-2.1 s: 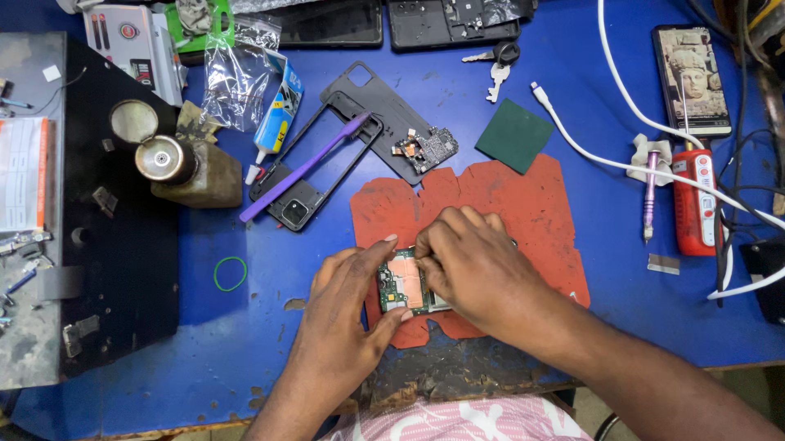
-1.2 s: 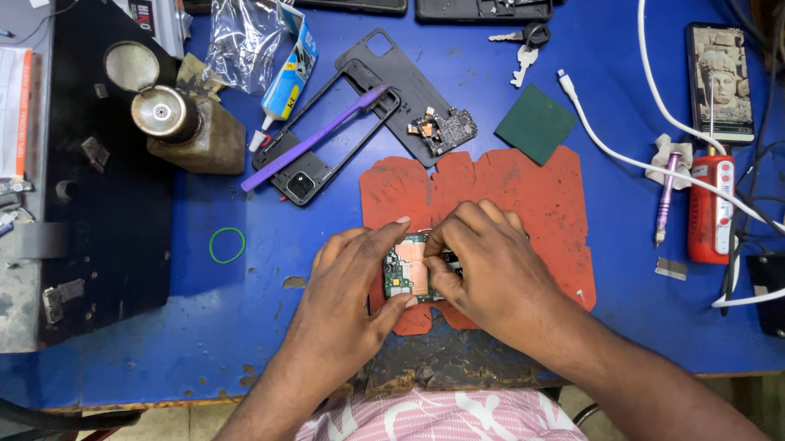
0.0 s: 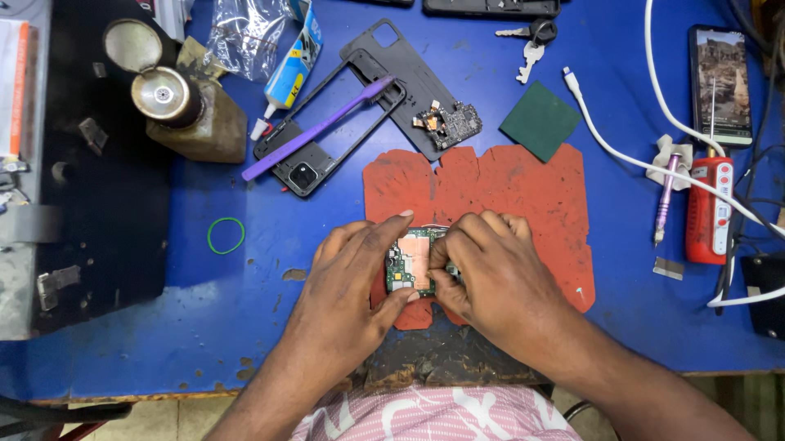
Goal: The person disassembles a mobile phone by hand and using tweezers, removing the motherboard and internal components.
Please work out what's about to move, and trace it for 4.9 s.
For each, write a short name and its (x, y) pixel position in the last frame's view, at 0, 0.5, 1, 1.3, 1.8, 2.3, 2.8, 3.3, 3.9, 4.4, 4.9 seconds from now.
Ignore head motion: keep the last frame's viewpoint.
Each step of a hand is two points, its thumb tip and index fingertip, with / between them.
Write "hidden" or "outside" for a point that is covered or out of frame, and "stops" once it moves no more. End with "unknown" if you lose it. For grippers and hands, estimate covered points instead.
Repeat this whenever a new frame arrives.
opened smartphone body with battery: (446, 261) (456, 262) (452, 275) (478, 276) (473, 280) (470, 295) (481, 317) (456, 251) stops
green motherboard with copper shield: (411, 261) (410, 264) (412, 276) hidden hidden hidden hidden (418, 247) (412, 248) (413, 253) (436, 266)
left hand: (413, 299)/(404, 214) (417, 312)/(405, 214) (434, 278)/(429, 216) (387, 178)/(457, 215) (381, 183)/(442, 223) (386, 195)/(445, 237) (378, 182)/(447, 225) (392, 239)/(397, 208) (385, 291)/(387, 249) (389, 282)/(387, 256) (414, 286)/(406, 277)
right hand: (435, 280)/(444, 261) (471, 306)/(476, 226) (469, 325)/(477, 260) (522, 264)/(462, 275) (507, 253)/(443, 265) (507, 268)/(441, 273) (525, 291)/(462, 299) (468, 299)/(486, 239) (460, 302)/(481, 246) (458, 302)/(479, 247) (460, 303)/(477, 239)

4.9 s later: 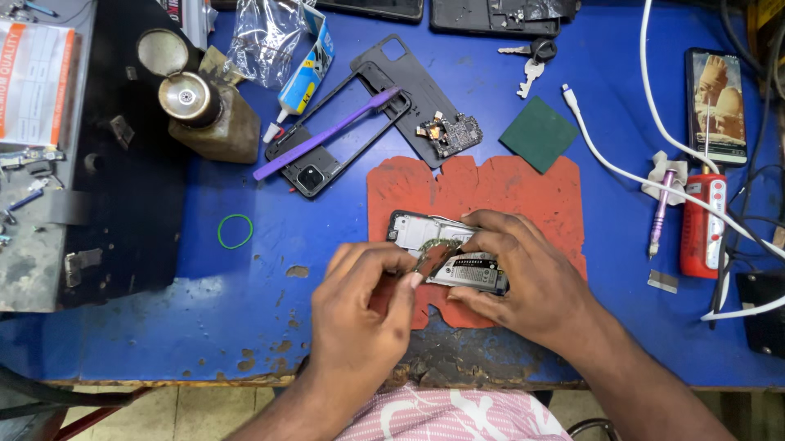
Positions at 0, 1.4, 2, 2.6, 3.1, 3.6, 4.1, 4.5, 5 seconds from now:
green motherboard with copper shield: (432, 257) (365, 80) (381, 101) (395, 127) (409, 147) (423, 161) (421, 127) (420, 96) (424, 147)
black perforated motherboard cover plate: (456, 135) (495, 74) (499, 57) stops
camera module with copper flex connector: (430, 132) (430, 132) (421, 121) (468, 129) (468, 133) (464, 137) (561, 68) (579, 74) (472, 142)
left hand: (411, 276)/(404, 267) (350, 95)/(347, 81) (365, 122)/(374, 76) (395, 134)/(384, 108) (401, 134)/(385, 101) (455, 152)/(452, 140) (431, 112)/(438, 98) (414, 99)/(426, 56) (405, 138)/(409, 113)
right hand: (454, 298)/(471, 237) (499, 96)/(521, 48) (437, 136)/(429, 120) (492, 130)/(488, 129) (493, 139)/(486, 133) (482, 139)/(472, 138) (575, 77)/(573, 76) (585, 79)/(590, 70) (480, 156)/(482, 133)

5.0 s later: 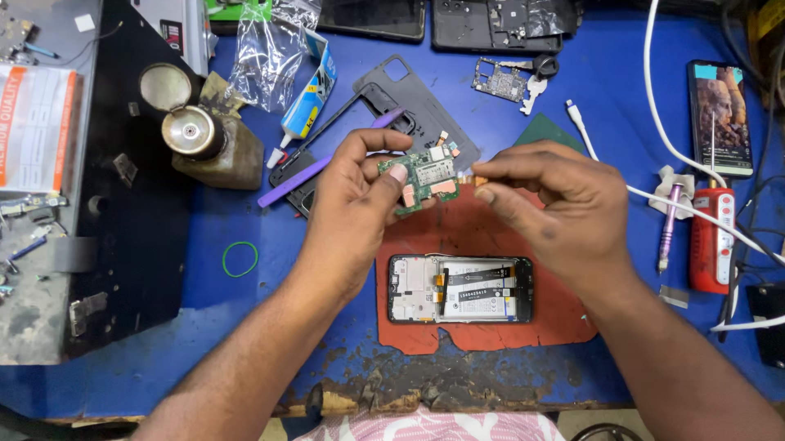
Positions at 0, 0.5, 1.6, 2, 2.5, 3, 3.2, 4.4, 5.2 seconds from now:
green motherboard with copper shield: (423, 178) (423, 178) (419, 179) (419, 178) (422, 169) (411, 170) (409, 165) (421, 190) (423, 200)
camera module with copper flex connector: (475, 181) hidden (458, 178) (459, 177) (481, 167) (475, 173) (475, 170) (445, 183) (436, 187)
left hand: (403, 170)/(406, 144) (416, 207)/(426, 146) (412, 197)/(419, 146) (412, 197)/(421, 144) (422, 179)/(425, 186) (421, 189)/(401, 184) (420, 183)/(401, 176) (428, 203)/(423, 177) (437, 205)/(438, 189)
right hand: (482, 190)/(484, 167) (449, 210)/(443, 188) (475, 185)/(480, 165) (473, 186)/(479, 167) (495, 175)/(503, 154) (489, 182)/(499, 161) (489, 181)/(498, 161) (467, 194)/(465, 177) (463, 195)/(457, 179)

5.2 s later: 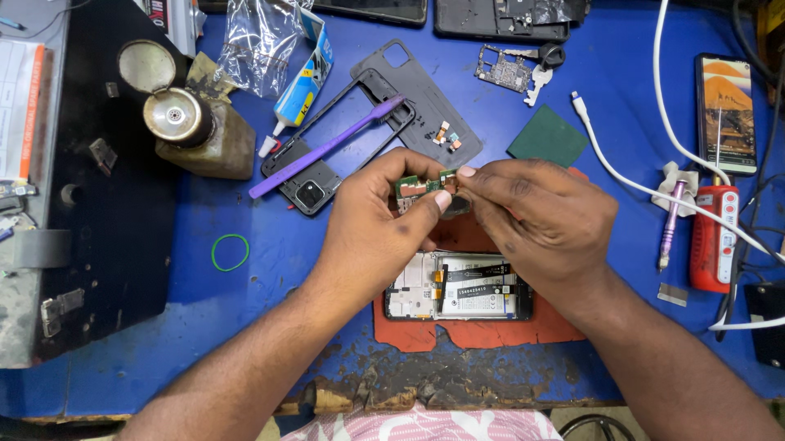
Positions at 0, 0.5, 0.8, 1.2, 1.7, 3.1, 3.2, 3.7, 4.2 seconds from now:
left hand: (444, 198)/(446, 181) (445, 185)/(440, 190) (443, 184)/(437, 190) (442, 195)/(449, 174) (439, 196)/(440, 175) (439, 183)/(436, 173) (438, 182)/(436, 171) (443, 191)/(438, 180) (444, 195)/(438, 177)
right hand: (473, 188)/(469, 171) (469, 191)/(477, 164) (473, 192)/(481, 162) (477, 189)/(478, 169) (462, 195)/(469, 181) (491, 182)/(487, 158) (489, 183)/(482, 164) (478, 193)/(481, 166) (479, 195)/(487, 177)

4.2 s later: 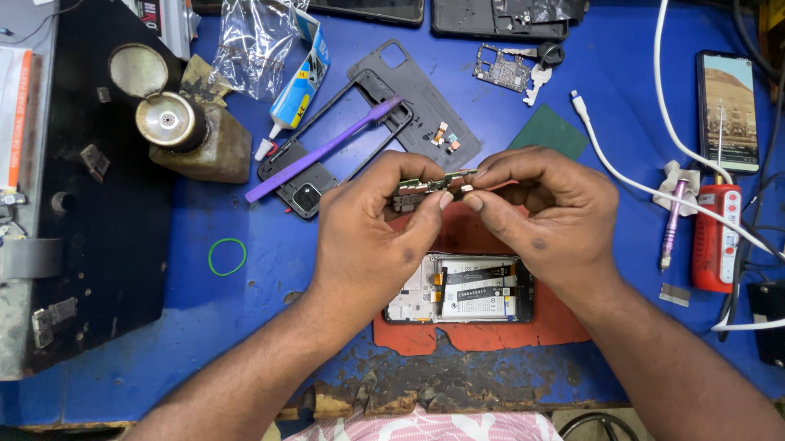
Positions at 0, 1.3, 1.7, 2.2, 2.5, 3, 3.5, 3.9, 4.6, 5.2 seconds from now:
camera module with copper flex connector: (464, 189) (465, 191) (460, 190) (457, 192) (465, 187) (462, 187) (499, 151) (469, 186) (460, 180) (459, 188)
left hand: (441, 196)/(436, 178) (443, 198)/(440, 180) (438, 196)/(435, 178) (436, 193)/(432, 185) (431, 197)/(437, 173) (425, 198)/(434, 174) (423, 198)/(429, 175) (426, 197)/(433, 174) (429, 201)/(437, 180) (442, 195)/(438, 192)
right hand: (477, 196)/(485, 177) (478, 199)/(486, 186) (472, 201)/(477, 178) (461, 204)/(475, 180) (474, 194)/(479, 174) (475, 197)/(475, 176) (521, 151)/(501, 160) (479, 196)/(482, 172) (469, 188)/(476, 169) (471, 191)/(476, 175)

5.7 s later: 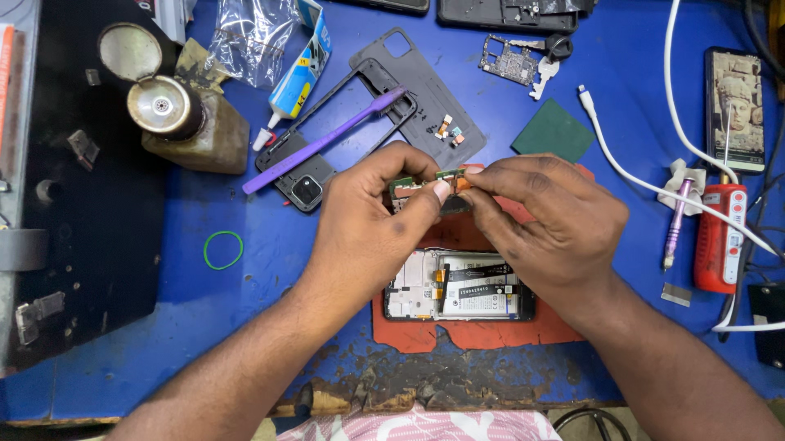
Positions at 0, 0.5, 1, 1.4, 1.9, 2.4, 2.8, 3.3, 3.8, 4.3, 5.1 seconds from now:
green motherboard with copper shield: (429, 191) (427, 192) (382, 139) (378, 139) (385, 133) (419, 163) (425, 175) (424, 177) (423, 179) (420, 173) (436, 174)
camera module with copper flex connector: (461, 183) (457, 187) (405, 117) (402, 113) (409, 111) (449, 144) (456, 158) (456, 160) (455, 166) (449, 154) (465, 156)
small camera module with orange flex connector: (444, 126) (444, 126) (444, 126) (441, 134) (485, 134) (456, 177) (448, 175) (444, 176) (443, 175) (436, 164) (452, 167)
left hand: (443, 186)/(440, 185) (437, 186)/(430, 190) (386, 126)/(387, 125) (384, 123)/(383, 123) (391, 144)/(387, 121) (423, 175)/(424, 151) (439, 184)/(436, 169) (439, 187)/(436, 171) (437, 183)/(436, 179) (432, 175)/(427, 168) (435, 171)/(445, 167)
right hand: (467, 186)/(480, 172) (469, 191)/(480, 153) (503, 123)/(500, 111) (455, 126)/(443, 109) (501, 130)/(498, 126) (470, 179)/(480, 164) (462, 179)/(466, 167) (460, 184)/(463, 169) (457, 186)/(463, 174) (490, 168)/(497, 149) (476, 171)/(472, 164)

